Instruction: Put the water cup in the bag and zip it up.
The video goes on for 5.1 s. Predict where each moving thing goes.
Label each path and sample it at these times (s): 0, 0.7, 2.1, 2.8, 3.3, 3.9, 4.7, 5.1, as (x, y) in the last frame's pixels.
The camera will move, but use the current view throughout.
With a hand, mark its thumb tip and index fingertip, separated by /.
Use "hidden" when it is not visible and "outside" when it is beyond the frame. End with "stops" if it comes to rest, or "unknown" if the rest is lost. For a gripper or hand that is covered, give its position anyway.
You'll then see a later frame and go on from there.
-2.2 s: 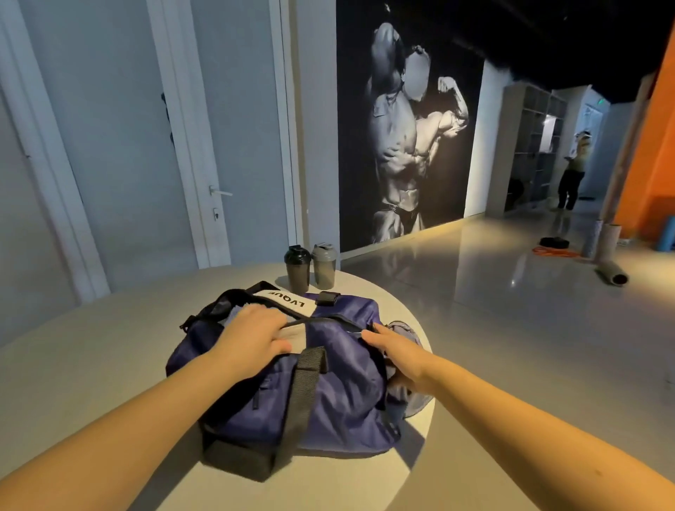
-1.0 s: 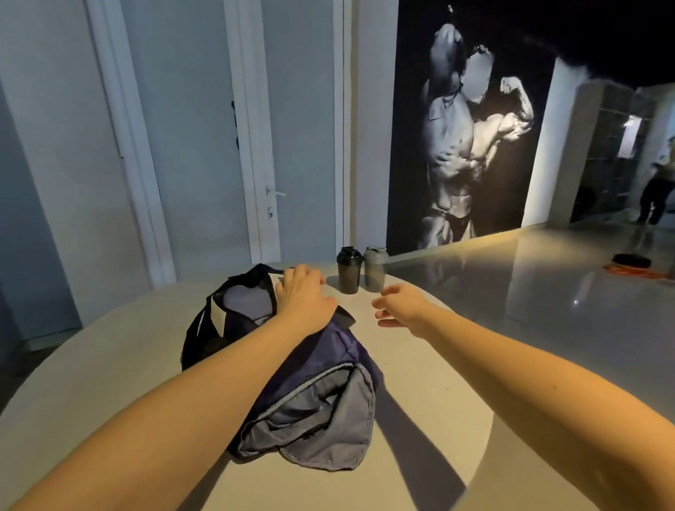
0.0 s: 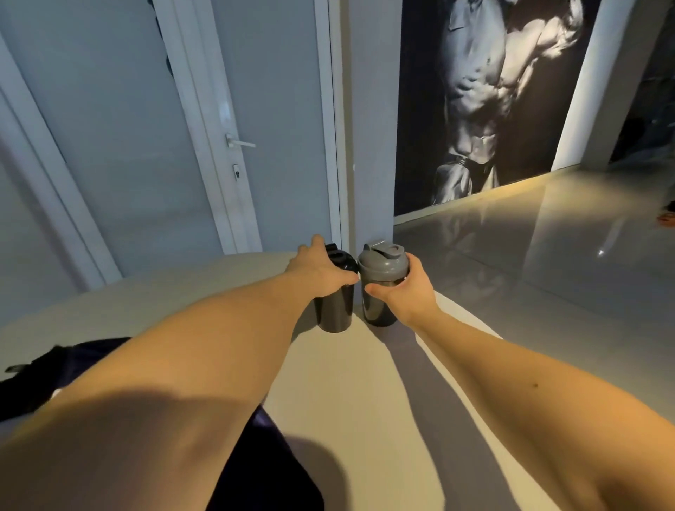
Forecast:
navy duffel bag: (258, 469) (258, 469) (160, 484) (153, 457) (65, 497) (140, 486) (167, 478) (154, 482)
black shaker cup: (335, 295) outside hidden hidden hidden outside outside hidden
gray shaker cup: (382, 282) outside outside stops
left hand: (356, 282)/(329, 252) outside unknown
right hand: (366, 292)/(393, 257) outside unknown

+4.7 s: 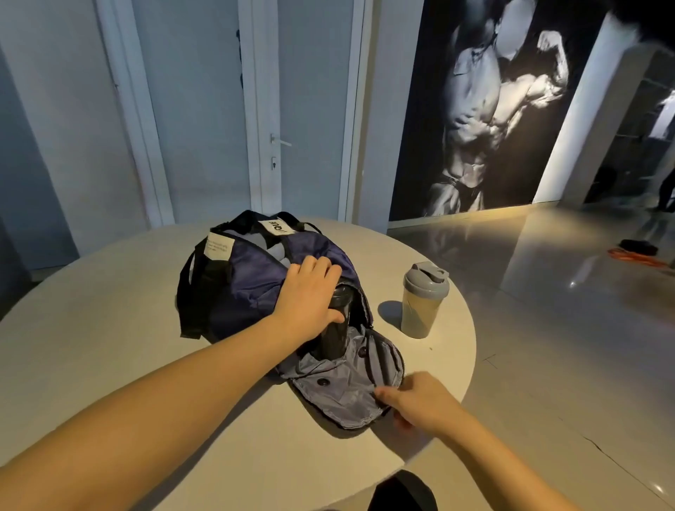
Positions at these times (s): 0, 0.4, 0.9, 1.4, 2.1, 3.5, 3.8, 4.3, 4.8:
navy duffel bag: (269, 290) (266, 288) (269, 283) (270, 275) (264, 274) (286, 291) (285, 291) (282, 289) (284, 282)
black shaker cup: (335, 325) (341, 319) (334, 321) (330, 310) (335, 308) (351, 310) stops
gray shaker cup: (423, 300) (423, 300) (423, 300) (423, 300) (423, 300) (425, 299) (423, 292) (353, 320) (315, 324)
left hand: (348, 312)/(336, 266) (350, 325)/(337, 272) (340, 315)/(337, 273) (327, 293)/(323, 281) (321, 287)/(335, 276) (300, 337)/(289, 327) (296, 338)/(280, 332) (291, 321)/(285, 325) (291, 314)/(284, 325)
right hand: (378, 392)/(393, 414) (349, 344)/(364, 333) (335, 330)/(364, 297) (304, 315)/(347, 296) (324, 322)/(349, 293) (410, 296)/(467, 277) (405, 290)/(440, 271) (336, 332)/(379, 286) (298, 343)/(336, 293)

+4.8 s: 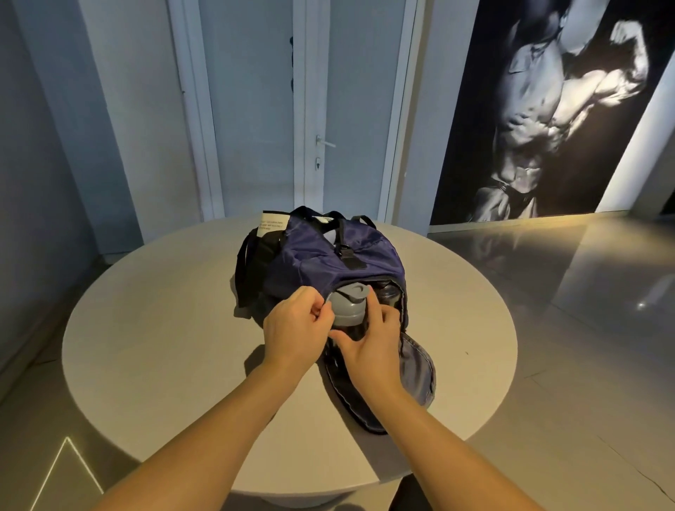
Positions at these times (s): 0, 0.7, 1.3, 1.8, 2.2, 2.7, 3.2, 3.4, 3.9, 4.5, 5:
navy duffel bag: (322, 274) (323, 271) (315, 269) (315, 267) (311, 272) (314, 273) (347, 282) (354, 276) (348, 283) (332, 281) (332, 279)
gray shaker cup: (349, 313) (349, 305) (340, 317) (337, 296) (337, 296) hidden hidden hidden hidden hidden hidden
left hand: (327, 302)/(320, 312) (334, 307)/(326, 314) (351, 306)/(346, 280) (358, 311)/(351, 287) (286, 248)/(282, 241) (278, 228)/(272, 218) (273, 233)/(260, 235) (280, 241)/(268, 253) (275, 249)/(265, 259) (245, 242)/(245, 255) (233, 242)/(238, 248)
right hand: (332, 331)/(371, 286) (341, 314)/(355, 302) (404, 348)/(430, 333) (376, 278)/(394, 263) (335, 272)/(367, 274) (363, 279)/(362, 281) (437, 262)/(431, 263) (440, 261)/(442, 264) (438, 256)/(439, 260) (271, 218)/(267, 215) (247, 234)/(253, 240)

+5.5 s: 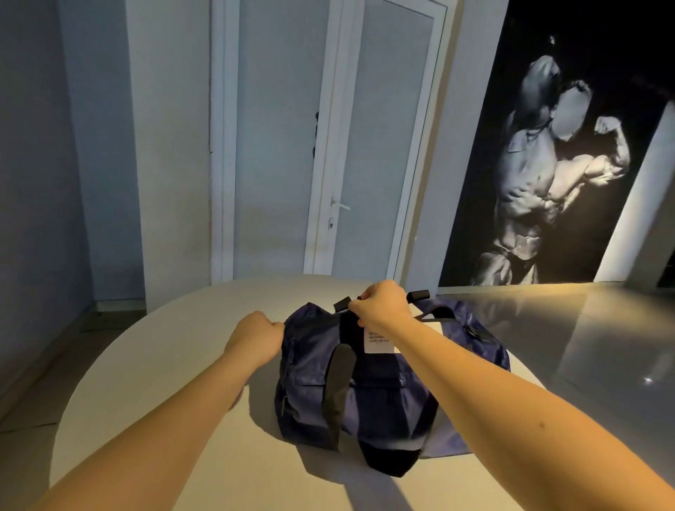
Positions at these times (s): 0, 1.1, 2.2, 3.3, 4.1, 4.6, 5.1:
navy duffel bag: (385, 379) (390, 381) (387, 385) (359, 385) (359, 396) (349, 385) (355, 383)
gray shaker cup: hidden hidden hidden (401, 468) (396, 449) hidden hidden
left hand: (273, 330)/(272, 339) (376, 312)/(379, 324) (528, 458)/(468, 388) (405, 434)/(390, 391) (439, 497)/(398, 423) (387, 425)/(383, 415) (389, 409)/(387, 403)
right hand: (353, 301)/(356, 309) (433, 303)/(439, 309) (493, 386)/(503, 401) (443, 403)/(450, 398) (439, 461)/(439, 469) (455, 461)/(448, 467) (441, 453)/(449, 468)

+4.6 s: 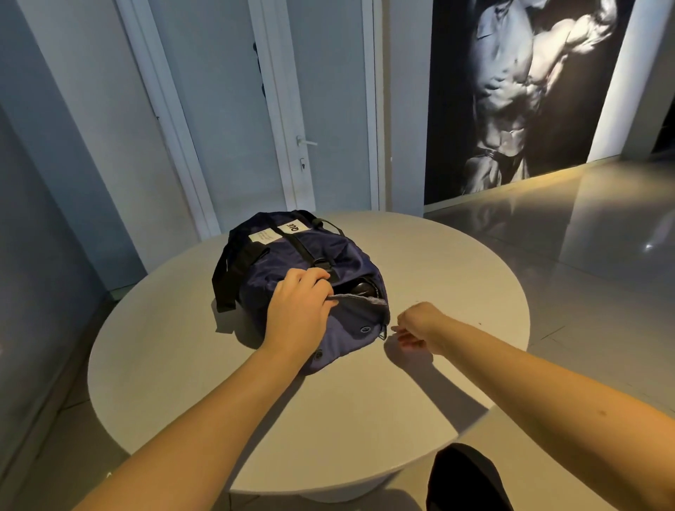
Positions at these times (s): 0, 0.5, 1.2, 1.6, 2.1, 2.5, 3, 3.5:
navy duffel bag: (301, 282) (303, 279) (297, 283) (297, 284) (301, 291) (305, 286) (306, 275) (318, 245)
left hand: (331, 302)/(326, 295) (331, 290)/(327, 285) (337, 286)/(335, 278) (340, 279)/(331, 286) (286, 315)/(284, 326) (301, 350)/(295, 357) (215, 281)/(206, 287) (252, 241)/(236, 241)
right hand: (403, 322)/(397, 327) (387, 317)/(392, 324) (349, 264)/(354, 291) (348, 291)/(345, 280) (355, 275)/(358, 270) (367, 269)/(369, 264) (286, 313)/(359, 270) (379, 258)/(385, 225)

